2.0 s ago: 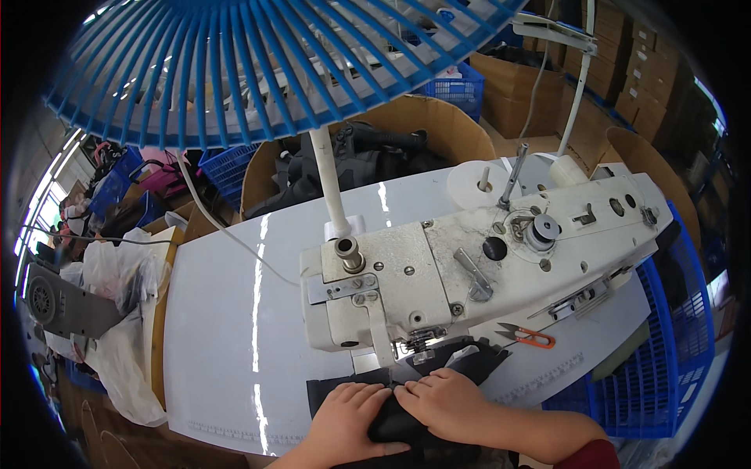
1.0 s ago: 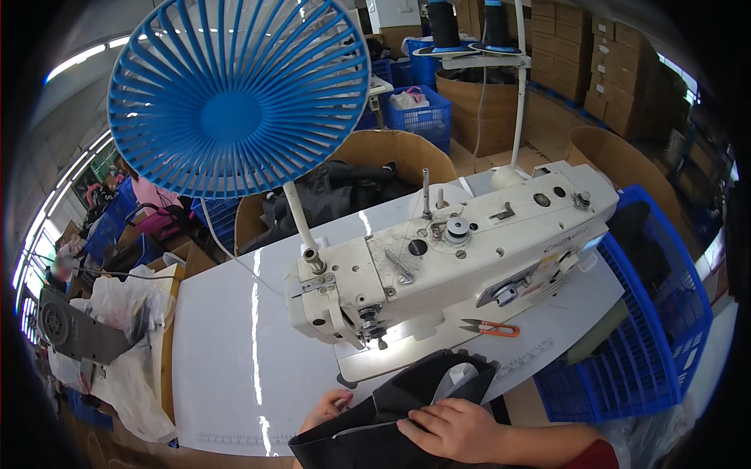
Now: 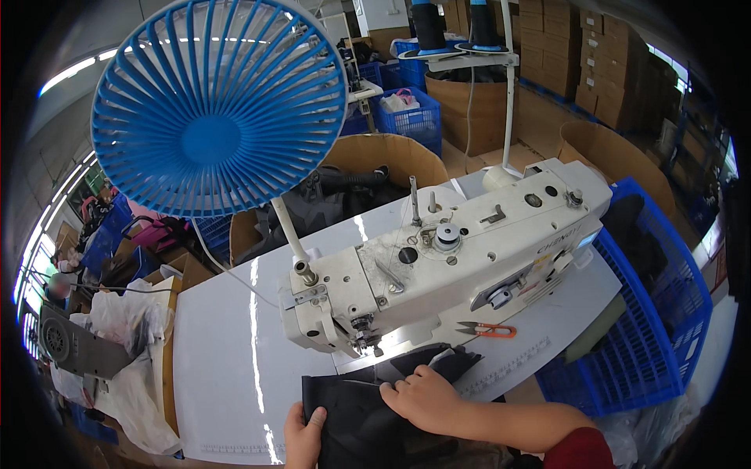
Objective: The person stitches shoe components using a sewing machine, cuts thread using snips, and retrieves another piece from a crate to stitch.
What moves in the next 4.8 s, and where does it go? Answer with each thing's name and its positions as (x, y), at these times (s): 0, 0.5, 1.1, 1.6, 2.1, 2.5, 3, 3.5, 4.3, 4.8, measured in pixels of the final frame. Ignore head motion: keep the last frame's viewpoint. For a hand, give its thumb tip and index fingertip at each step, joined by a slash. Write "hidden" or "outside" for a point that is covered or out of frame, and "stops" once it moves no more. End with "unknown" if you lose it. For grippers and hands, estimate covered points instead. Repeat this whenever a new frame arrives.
left hand: (322, 409)/(319, 403) (322, 402)/(318, 403) (361, 413)/(336, 377) (378, 435)/(367, 385) (381, 436)/(366, 384) (380, 435)/(364, 384) (377, 420)/(357, 375) (374, 410)/(357, 372) (376, 404)/(366, 363) (376, 408)/(363, 367)
right hand: (405, 403)/(392, 386) (392, 395)/(363, 376) (396, 402)/(373, 388) (398, 403)/(386, 390) (400, 401)/(384, 385) (407, 401)/(381, 383) (402, 387)/(378, 371) (398, 376)/(393, 373) (403, 378)/(401, 377) (401, 376)/(394, 373)

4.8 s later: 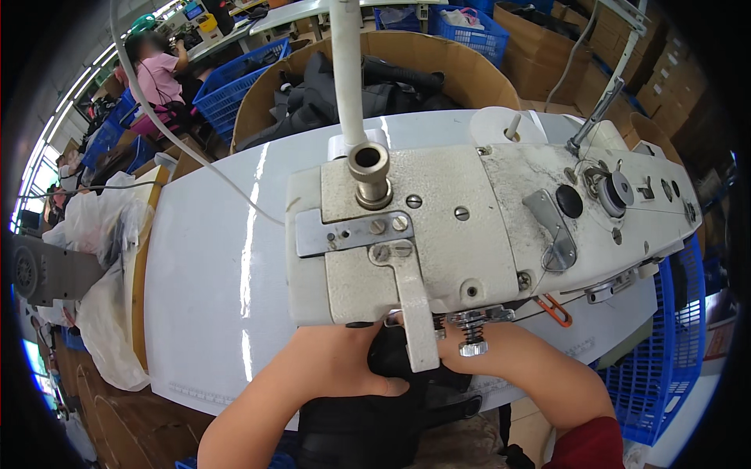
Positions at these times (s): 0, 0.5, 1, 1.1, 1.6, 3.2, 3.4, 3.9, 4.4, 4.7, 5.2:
black shoe upper with grey lining: (385, 399) (383, 402) (383, 401) (384, 400) (391, 395) (389, 387) (387, 387) (383, 386) (386, 386) (388, 377) (377, 397)
left hand: (398, 389)/(387, 322) (397, 389)/(389, 313) (398, 390)/(389, 317) (399, 390)/(393, 313) (402, 388)/(382, 326) (413, 362)/(398, 314) (409, 364)/(399, 320) (410, 364)/(395, 308) (415, 359)/(400, 303) (411, 362)/(395, 307) (325, 390)/(284, 355)
right hand: (429, 340)/(422, 334) (432, 339)/(427, 336) (429, 342)/(434, 342) (420, 339)/(431, 339) (428, 333)/(427, 330) (431, 298)/(422, 284) (432, 297)/(423, 284) (432, 299)/(422, 285) (439, 298)/(417, 272) (433, 291)/(421, 274) (417, 405)/(410, 378)

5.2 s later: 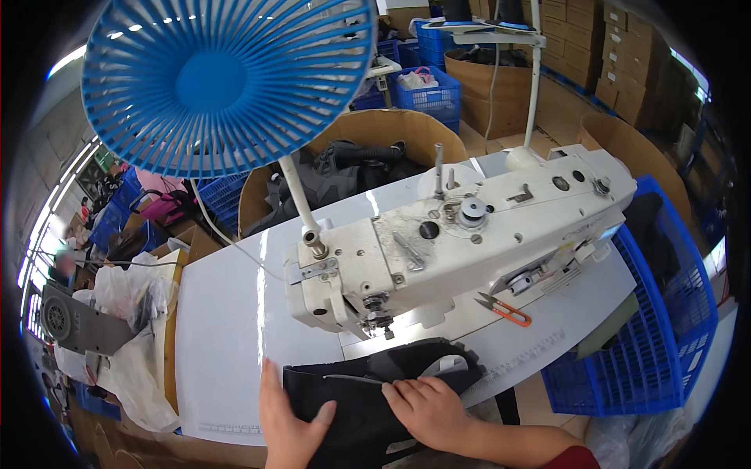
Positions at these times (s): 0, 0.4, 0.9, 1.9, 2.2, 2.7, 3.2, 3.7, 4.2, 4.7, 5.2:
black shoe upper with grey lining: (366, 401) (365, 434) (397, 464) (370, 463) (158, 373) hidden hidden hidden hidden hidden hidden
orange thread snips: (505, 310) (493, 307) (462, 395) (455, 385) (502, 318) (499, 322) (502, 322) (505, 322) stops
black shoe upper with grey lining: hidden hidden hidden hidden hidden (638, 226) (638, 226) (633, 226) (696, 239) (561, 380) (490, 421)
left hand: (326, 399)/(293, 373) (313, 433)/(303, 415) (318, 462)/(315, 437) (279, 468)/(278, 444) (122, 376)/(123, 364) (251, 217)/(258, 215) (439, 399)/(455, 358) (454, 406)/(473, 373) (466, 402)/(485, 368) outside/(488, 407) (423, 459)/(408, 417)
right hand: (402, 407)/(390, 384) (487, 319)/(490, 308) (462, 398)/(458, 387) (460, 397)/(443, 375) (490, 334)/(493, 325) (488, 335)/(489, 312) (535, 321)/(541, 308) (617, 261)/(625, 266) (683, 293)/(685, 281) (598, 433)/(581, 395) (552, 447)/(523, 434)

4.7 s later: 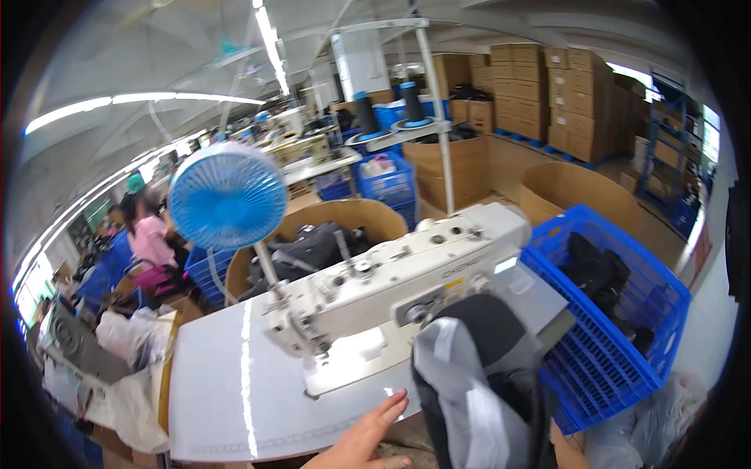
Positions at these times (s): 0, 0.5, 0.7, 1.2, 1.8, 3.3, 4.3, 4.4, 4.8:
black shoe upper with grey lining: (481, 387) (430, 432) (394, 452) (352, 461) (360, 460) (344, 420) (349, 410) stops
left hand: (411, 461)/(398, 398) (359, 447)/(345, 412) outside outside outside (316, 431)/(319, 397) (321, 416)/(327, 403) (321, 418)/(327, 405) (325, 422)/(327, 408)
right hand: (543, 430)/(515, 401) (500, 452)/(472, 445) (475, 463)/(453, 462) (429, 448)/(399, 434) (395, 440)/(376, 439) (385, 424)/(385, 399) (350, 413)/(349, 369) (355, 421)/(352, 383) (355, 420)/(362, 389)

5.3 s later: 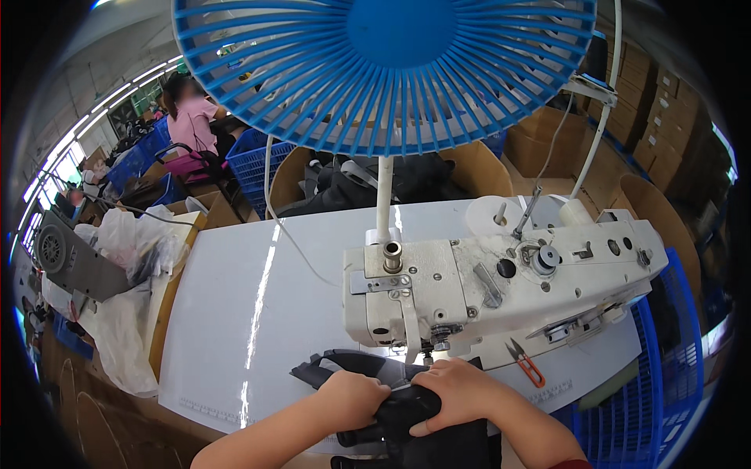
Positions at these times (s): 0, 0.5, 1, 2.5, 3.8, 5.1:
left hand: (369, 418)/(374, 402) (367, 416)/(381, 390) (358, 397)/(372, 372) (358, 381)/(370, 369) (373, 394)/(387, 364) (381, 385)/(378, 362)
right hand: (417, 432)/(421, 385) (415, 434)/(422, 386) (410, 414)/(429, 372) (408, 395)/(402, 356) (420, 400)/(403, 372) (408, 396)/(391, 357)

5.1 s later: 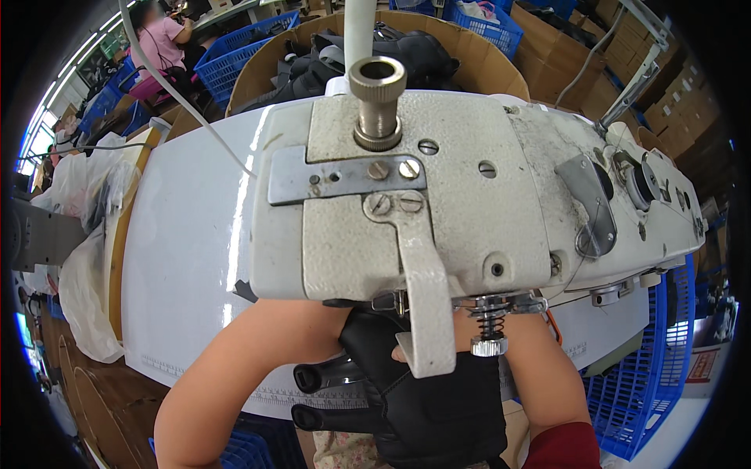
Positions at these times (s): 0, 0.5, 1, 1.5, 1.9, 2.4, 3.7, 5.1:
black shoe upper with grey lining: (399, 375) (409, 382) (411, 382) (410, 383) (412, 383) (401, 376) (387, 349) (372, 346)
left hand: (359, 334)/(356, 300) (333, 331)/(370, 287) (326, 332)/(363, 290) (336, 328)/(370, 289) (337, 327)/(372, 291) (336, 336)/(367, 297) (413, 453)/(443, 416) (420, 435)/(445, 411)
right hand: (397, 360)/(374, 296) (401, 357)/(379, 296) (403, 359)/(381, 306) (396, 357)/(371, 296) (397, 361)/(376, 310) (406, 370)/(388, 307) (408, 359)/(400, 307) (410, 361)/(415, 314)

